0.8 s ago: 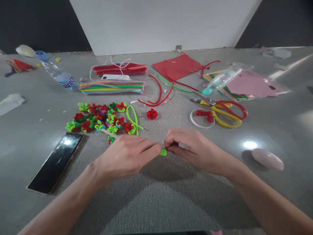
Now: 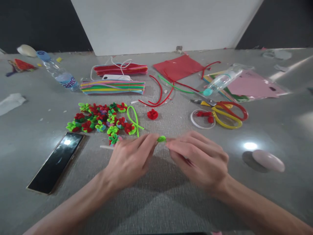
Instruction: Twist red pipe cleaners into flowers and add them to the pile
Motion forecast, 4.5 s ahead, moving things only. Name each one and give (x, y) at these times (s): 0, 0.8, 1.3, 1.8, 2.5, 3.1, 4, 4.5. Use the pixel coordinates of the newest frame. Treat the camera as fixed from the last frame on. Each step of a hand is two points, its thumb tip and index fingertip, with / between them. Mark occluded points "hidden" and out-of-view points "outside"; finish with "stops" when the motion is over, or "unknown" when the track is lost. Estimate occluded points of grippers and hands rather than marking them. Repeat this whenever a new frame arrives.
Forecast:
small green pipe cleaner coil: (162, 139) (167, 151) (168, 148) (164, 144) (162, 145) (160, 139) (162, 142) (161, 143)
thin clear plastic rod: (134, 143) (146, 153) (135, 147) (135, 146) (138, 150) (135, 145) stops
left hand: (154, 144)/(158, 142) (158, 153)/(164, 154) (152, 147)/(159, 149) (153, 146)/(155, 149) (155, 146)/(158, 154) (156, 141)/(156, 141) (156, 143)/(151, 150) (158, 144)/(154, 149)
right hand: (174, 146)/(165, 150) (167, 152)/(179, 142) (169, 139)/(176, 136) (166, 142)/(175, 139) (168, 144)/(175, 138) (166, 141)/(163, 140) (162, 143)/(162, 148) (163, 142)/(164, 150)

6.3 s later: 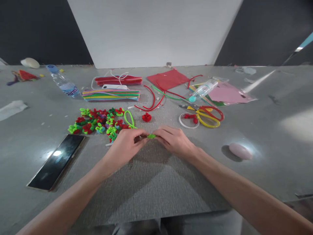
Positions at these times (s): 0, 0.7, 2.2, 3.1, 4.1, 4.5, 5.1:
thin clear plastic rod: (133, 140) (130, 137) (123, 142) (122, 141) (126, 141) stops
left hand: (147, 139)/(150, 141) (147, 136)/(145, 140) (144, 140)/(143, 144) (143, 139)/(143, 143) (145, 140)/(144, 144) (145, 141)/(143, 146) (143, 141)/(143, 147)
right hand: (155, 136)/(152, 138) (154, 134)/(151, 136) (150, 139)/(149, 144) (152, 139)/(153, 144) stops

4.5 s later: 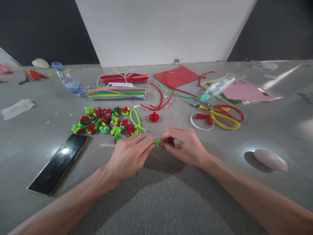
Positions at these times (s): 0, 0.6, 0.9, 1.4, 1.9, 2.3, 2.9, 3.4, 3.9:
small green pipe cleaner coil: (157, 142) (157, 143) (156, 140) (161, 141) (166, 142) (167, 144) (169, 144) (171, 142) (172, 140)
thin clear plastic rod: (133, 144) (134, 144) (134, 143) (137, 143) (141, 146) (140, 148) (141, 149) (140, 147) (139, 146)
left hand: (153, 145)/(151, 149) (152, 144)/(151, 150) (151, 142)/(153, 140) (153, 142)/(154, 144) (151, 145)/(155, 146) (153, 146)/(155, 150) (153, 147)/(155, 150) (154, 146)/(155, 148) (153, 144)/(154, 146)
right hand: (163, 143)/(165, 146) (164, 142)/(164, 147) (162, 140)/(163, 143) (164, 145)/(159, 140) (168, 147)/(163, 147) (169, 149)/(165, 149) (170, 149)/(168, 149) (171, 147)/(170, 148) (172, 145)/(172, 146)

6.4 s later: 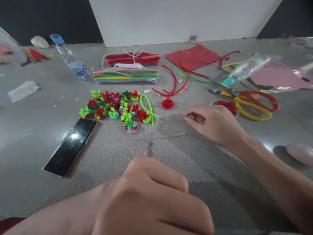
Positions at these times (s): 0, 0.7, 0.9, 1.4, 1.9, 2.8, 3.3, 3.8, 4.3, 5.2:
long lime green pipe cleaner: (147, 108) (147, 108) (147, 106) (165, 96) (158, 101) (154, 105) (156, 107) (155, 107) (151, 106) (157, 113)
right hand: (188, 118)/(187, 119) (162, 126)/(163, 120) (155, 122)/(158, 119) (181, 110)/(181, 115) (179, 127)/(179, 126) (178, 131)/(175, 128) (175, 127)/(178, 124) (173, 130)/(176, 125) (170, 129)/(181, 139) (181, 124)/(192, 131)

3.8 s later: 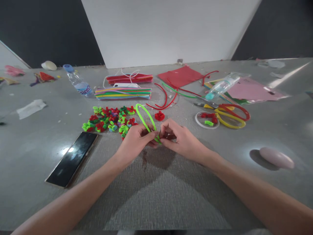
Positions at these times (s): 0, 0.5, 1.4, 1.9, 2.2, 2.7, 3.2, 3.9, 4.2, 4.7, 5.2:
long lime green pipe cleaner: (147, 121) (143, 120) (148, 126) (153, 122) (155, 115) (150, 122) (148, 123) (147, 125) (147, 126) (146, 126) (144, 134)
left hand: (160, 132)/(159, 136) (158, 130)/(155, 134) (148, 117)/(146, 127) (138, 110)/(137, 120) (136, 110)/(134, 109) (144, 116)/(149, 116) (143, 114)/(144, 120) (141, 112)/(142, 118) (141, 113)/(143, 117) (139, 112)/(142, 117) (145, 116)/(149, 123)
right hand: (162, 140)/(163, 135) (159, 139)/(169, 147) (168, 134)/(178, 140) (172, 130)/(180, 136) (173, 127)/(181, 133) (168, 137)/(180, 142) (166, 139)/(177, 143) (164, 142)/(174, 147) (161, 145)/(172, 149) (164, 136)/(166, 142) (223, 115)/(222, 110)

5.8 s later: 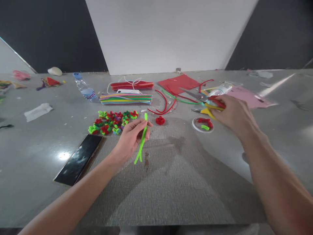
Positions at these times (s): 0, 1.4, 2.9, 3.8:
long lime green pipe cleaner: (142, 139) (136, 139) (142, 142) (162, 134)
red and yellow handled scissors: (206, 102) (174, 126) (186, 115) (177, 117)
left hand: (148, 121)/(152, 128) (146, 122)/(147, 131) (153, 126)/(154, 135) (159, 137)/(157, 145)
right hand: (210, 110)/(211, 103) (172, 129)/(176, 120) (188, 120)/(190, 118) (172, 130)/(170, 129)

